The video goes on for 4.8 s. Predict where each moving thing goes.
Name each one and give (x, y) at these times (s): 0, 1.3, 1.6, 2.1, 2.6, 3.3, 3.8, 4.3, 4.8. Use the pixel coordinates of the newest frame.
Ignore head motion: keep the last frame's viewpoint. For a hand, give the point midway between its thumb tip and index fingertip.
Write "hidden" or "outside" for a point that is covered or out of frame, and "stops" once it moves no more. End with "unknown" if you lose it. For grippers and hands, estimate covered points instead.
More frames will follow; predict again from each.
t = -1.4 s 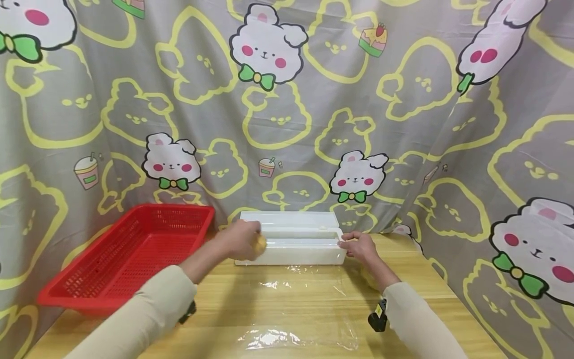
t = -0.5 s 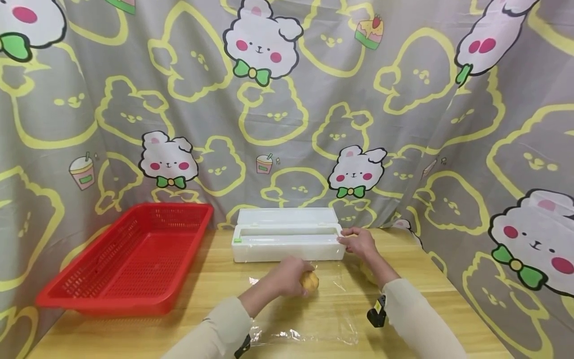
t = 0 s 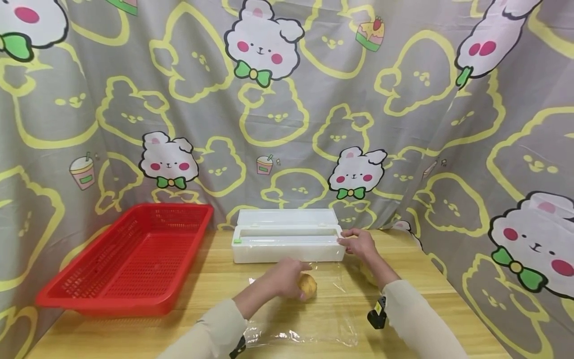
left hand: (309, 286) (301, 351) (300, 353) (301, 355) (303, 331) (243, 237) (240, 240) stops

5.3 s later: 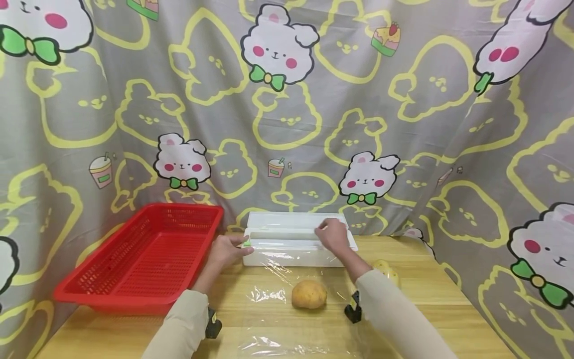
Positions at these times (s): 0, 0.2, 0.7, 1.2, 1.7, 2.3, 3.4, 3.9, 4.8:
right hand: (318, 232) (286, 233) (247, 241) (244, 242) (250, 244) (255, 242) (265, 244) (285, 244) (329, 245)

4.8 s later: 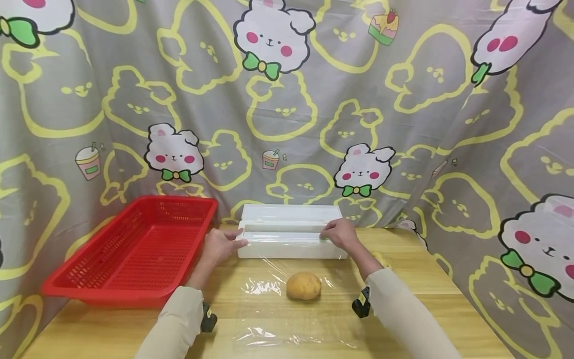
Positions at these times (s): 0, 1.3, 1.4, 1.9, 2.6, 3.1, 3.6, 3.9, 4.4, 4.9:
left hand: (243, 236) (242, 237) (242, 237) (242, 237) (243, 236) (245, 237) (246, 239) (245, 242) (245, 248) (246, 264)
right hand: (323, 238) (337, 235) (338, 239) (344, 237) (347, 237) (344, 240) (341, 243) (341, 246) (349, 253) (353, 271)

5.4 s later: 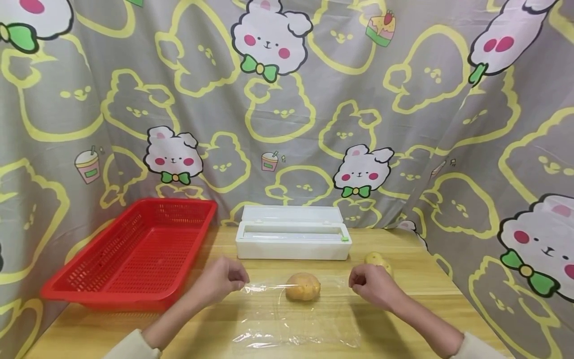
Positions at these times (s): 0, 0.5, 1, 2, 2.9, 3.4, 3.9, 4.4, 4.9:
sheet of clear plastic wrap: (298, 307) (299, 307) (298, 308) (298, 308) (299, 309) (299, 304) (299, 292) (299, 285) (300, 287)
left hand: (244, 289) (247, 306) (252, 315) (251, 314) (245, 343) (237, 334) (247, 293) (255, 275) (254, 281)
right hand: (355, 291) (351, 303) (343, 311) (342, 311) (356, 343) (357, 334) (350, 302) (343, 283) (340, 286)

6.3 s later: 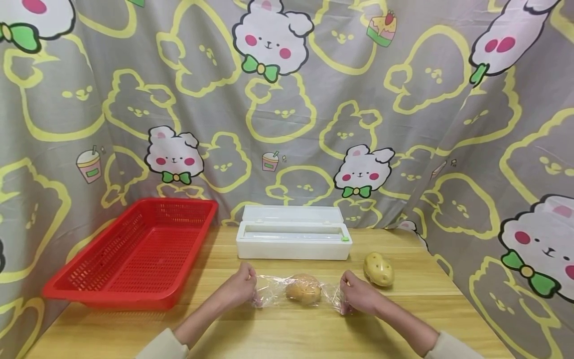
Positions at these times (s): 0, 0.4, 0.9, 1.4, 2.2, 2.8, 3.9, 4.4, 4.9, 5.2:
sheet of clear plastic wrap: (300, 290) (299, 290) (299, 291) (299, 289) (298, 290) (298, 290) (300, 291) (304, 295) (305, 307) (304, 306)
left hand: (254, 280) (255, 276) (253, 275) (253, 271) (257, 281) (256, 286) (268, 276) (299, 286) (299, 288) (297, 290)
right hand: (343, 288) (343, 287) (345, 288) (341, 286) (336, 293) (337, 298) (330, 277) (311, 285) (315, 297) (321, 297)

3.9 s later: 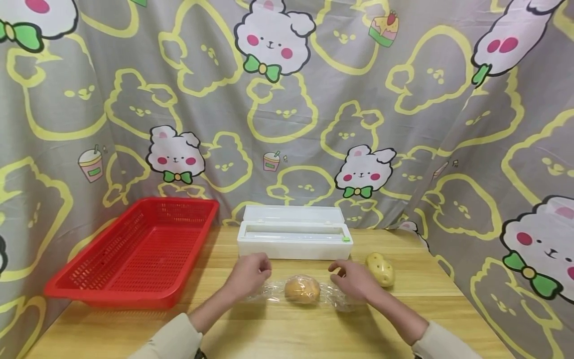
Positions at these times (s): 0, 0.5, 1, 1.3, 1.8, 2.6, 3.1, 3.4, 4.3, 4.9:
sheet of clear plastic wrap: (300, 291) (305, 295) (306, 307) (305, 306) (304, 305) (303, 298) (303, 294) stops
left hand: (269, 276) (300, 286) (300, 288) (298, 290) (298, 345) (299, 328) (299, 322) (296, 318) (298, 299) (302, 291)
right hand: (331, 277) (312, 285) (316, 297) (321, 297) (319, 333) (311, 322) (307, 320) (311, 315) (306, 305) (311, 298)

